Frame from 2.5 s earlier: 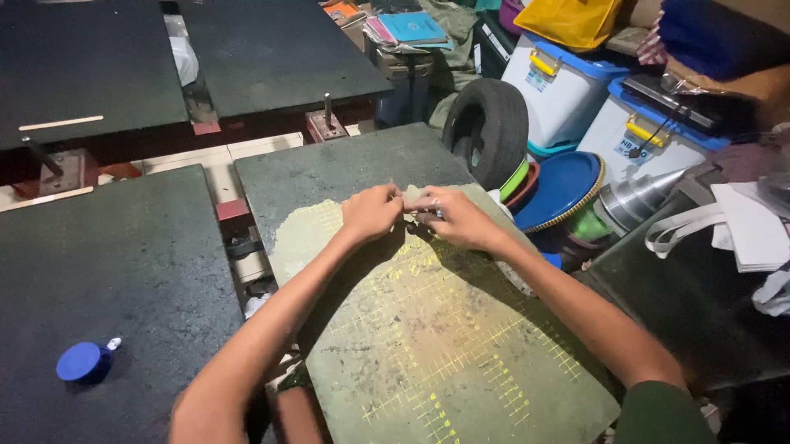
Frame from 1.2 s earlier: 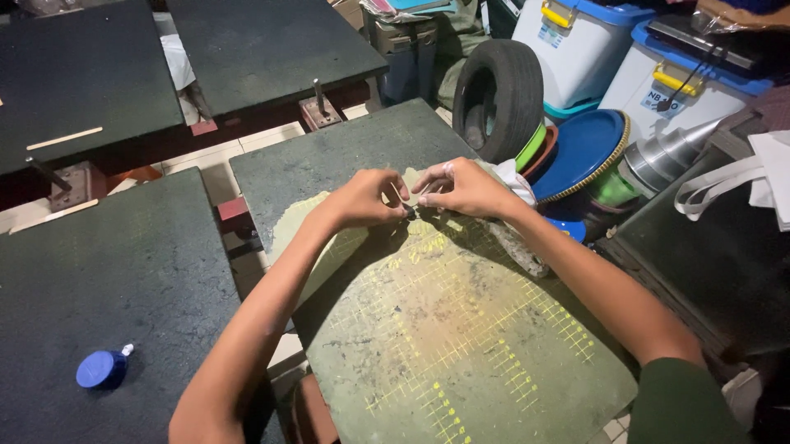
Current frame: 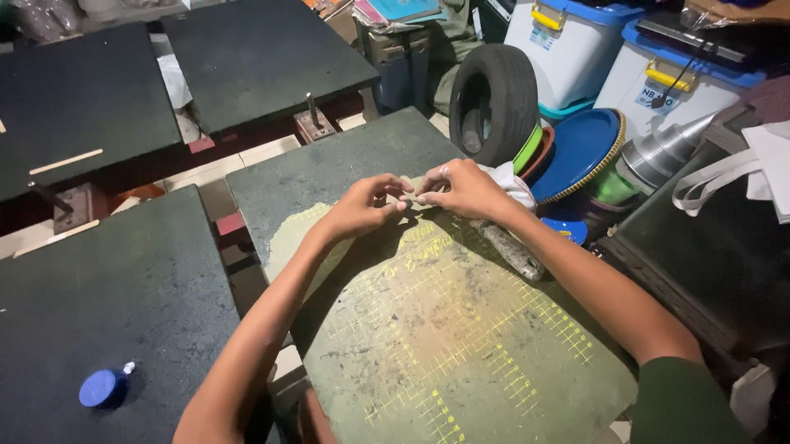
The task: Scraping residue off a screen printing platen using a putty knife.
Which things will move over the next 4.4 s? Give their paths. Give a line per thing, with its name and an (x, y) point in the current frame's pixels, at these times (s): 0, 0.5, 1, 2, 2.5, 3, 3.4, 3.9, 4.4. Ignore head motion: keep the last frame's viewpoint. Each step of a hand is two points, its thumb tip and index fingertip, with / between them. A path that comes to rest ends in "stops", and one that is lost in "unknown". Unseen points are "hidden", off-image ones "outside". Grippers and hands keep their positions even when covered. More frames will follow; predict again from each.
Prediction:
small black ball of residue: (409, 203) (404, 177) (411, 186) (414, 203) (414, 201) (424, 204) (418, 195) (419, 188) (426, 187)
left hand: (403, 206)/(412, 190) (403, 176)/(408, 166) (407, 196)/(409, 185) (408, 212)/(407, 170) (408, 210)/(402, 146) (413, 212)/(422, 177) (422, 206)/(422, 180) (421, 192)/(422, 181) (420, 194)/(416, 174)
right hand: (423, 200)/(420, 196) (408, 196)/(404, 191) (422, 187)/(423, 187) (419, 206)/(424, 201) (418, 199)/(417, 195) (410, 194)/(419, 189) (441, 152)/(443, 158) (469, 146)/(469, 129) (431, 190)/(430, 179)

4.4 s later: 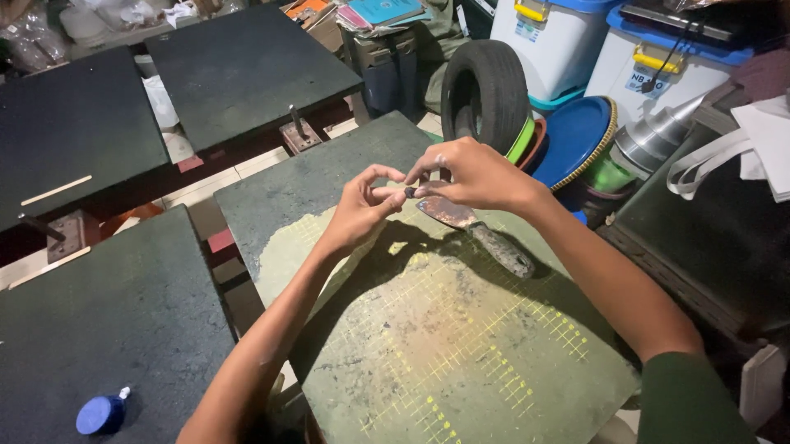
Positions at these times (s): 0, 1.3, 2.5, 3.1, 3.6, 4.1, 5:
small black ball of residue: (410, 191) (408, 182) (400, 179) (398, 178) (403, 173) (404, 190) (390, 175)
left hand: (405, 199)/(401, 178) (414, 201)/(411, 165) (389, 180)/(393, 152) (397, 173)/(403, 168) (404, 174)/(414, 173) (404, 185)/(405, 186) (393, 168)/(393, 184)
right hand: (413, 194)/(413, 183) (414, 181)/(412, 180) (413, 184)/(411, 167) (399, 178)/(402, 174) (403, 167)/(405, 166) (402, 206)/(393, 156) (391, 175)/(393, 178)

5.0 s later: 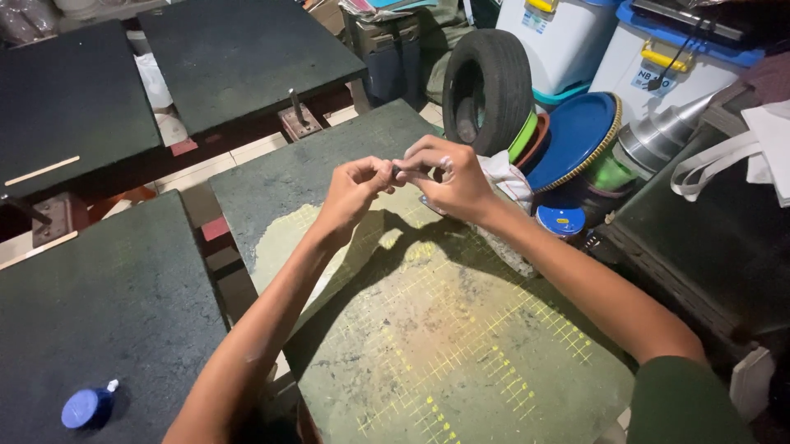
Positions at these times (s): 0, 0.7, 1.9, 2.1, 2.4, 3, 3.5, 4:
small black ball of residue: (395, 169) (391, 168) (396, 184) (394, 186) (390, 187) (396, 191) (408, 206) (419, 220)
left hand: (399, 161)/(398, 178) (391, 159)/(395, 167) (394, 173)/(393, 169) (397, 178)/(394, 186) (391, 168)/(393, 189) (409, 187)/(406, 197) (398, 199)/(399, 202) (418, 222)/(422, 194)
right hand: (396, 169)/(399, 171) (398, 168)/(391, 165) (400, 193)/(381, 150) (398, 199)/(391, 172) (393, 193)/(392, 189) (401, 189)/(408, 197) (399, 205)/(406, 206) (446, 203)/(443, 145)

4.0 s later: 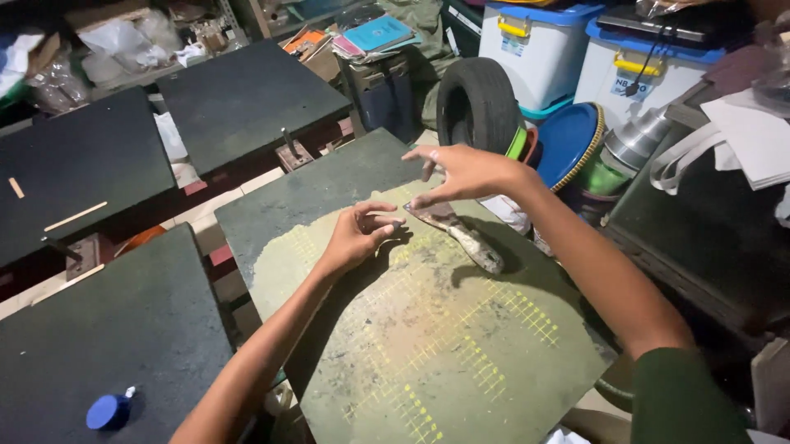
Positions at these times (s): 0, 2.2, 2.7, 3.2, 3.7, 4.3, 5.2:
putty knife with worn white handle: (456, 231) (452, 231) (456, 230) (458, 209) (400, 202) (355, 213) (341, 210)
small black ball of residue: (399, 231) (399, 249) stops
right hand: (408, 209)/(408, 162) (473, 261)/(478, 231) (475, 253)/(477, 230) (478, 226)/(469, 211) (426, 211)/(434, 213) (390, 209)/(401, 216) (379, 194)/(383, 203)

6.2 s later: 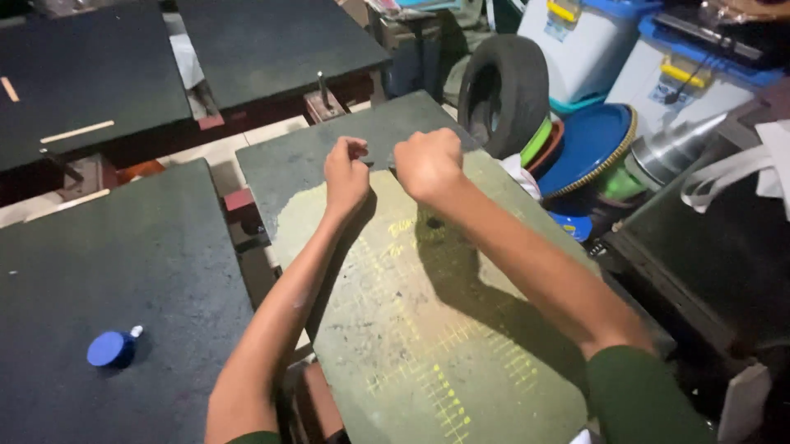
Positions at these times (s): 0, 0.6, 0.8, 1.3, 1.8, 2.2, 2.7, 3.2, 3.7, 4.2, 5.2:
putty knife with worn white handle: (391, 164) (393, 175) (396, 170) (398, 170) (503, 184) (494, 182) stops
left hand: (353, 164)/(363, 147) (350, 170)/(363, 151) (351, 168)/(364, 152) (356, 165)/(367, 150) (377, 172)/(381, 164) (376, 177)/(380, 166) (380, 166)/(380, 157) (382, 170)/(377, 162) (372, 159)/(378, 143) (379, 169)/(381, 165) (368, 187)/(370, 163)
right hand: (420, 165)/(419, 174) (418, 173)/(421, 180) (419, 163)/(424, 173) (423, 176)/(430, 181) (500, 192)/(492, 169) (496, 198)/(492, 180) (500, 199)/(493, 182) (505, 192)/(497, 179) stops

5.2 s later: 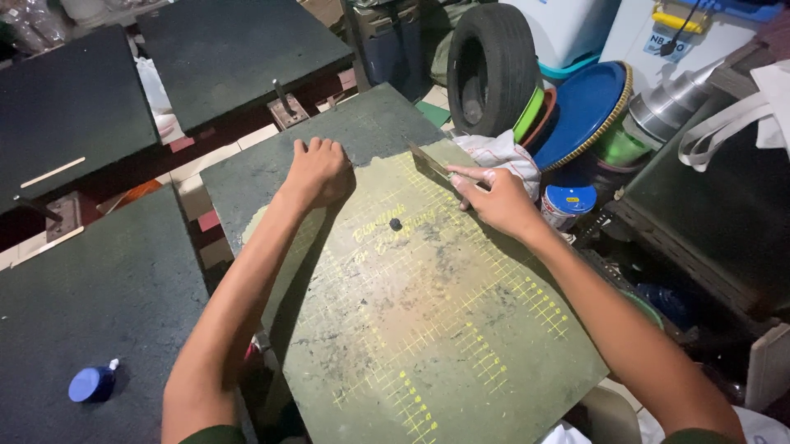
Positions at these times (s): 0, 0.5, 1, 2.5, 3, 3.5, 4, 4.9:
left hand: (334, 190)/(332, 165) (342, 167)/(337, 164) (339, 184)/(341, 170) (340, 154)/(330, 159) (350, 170)/(352, 168) (353, 169)/(356, 158) (364, 171)/(359, 163) (326, 179)/(327, 177)

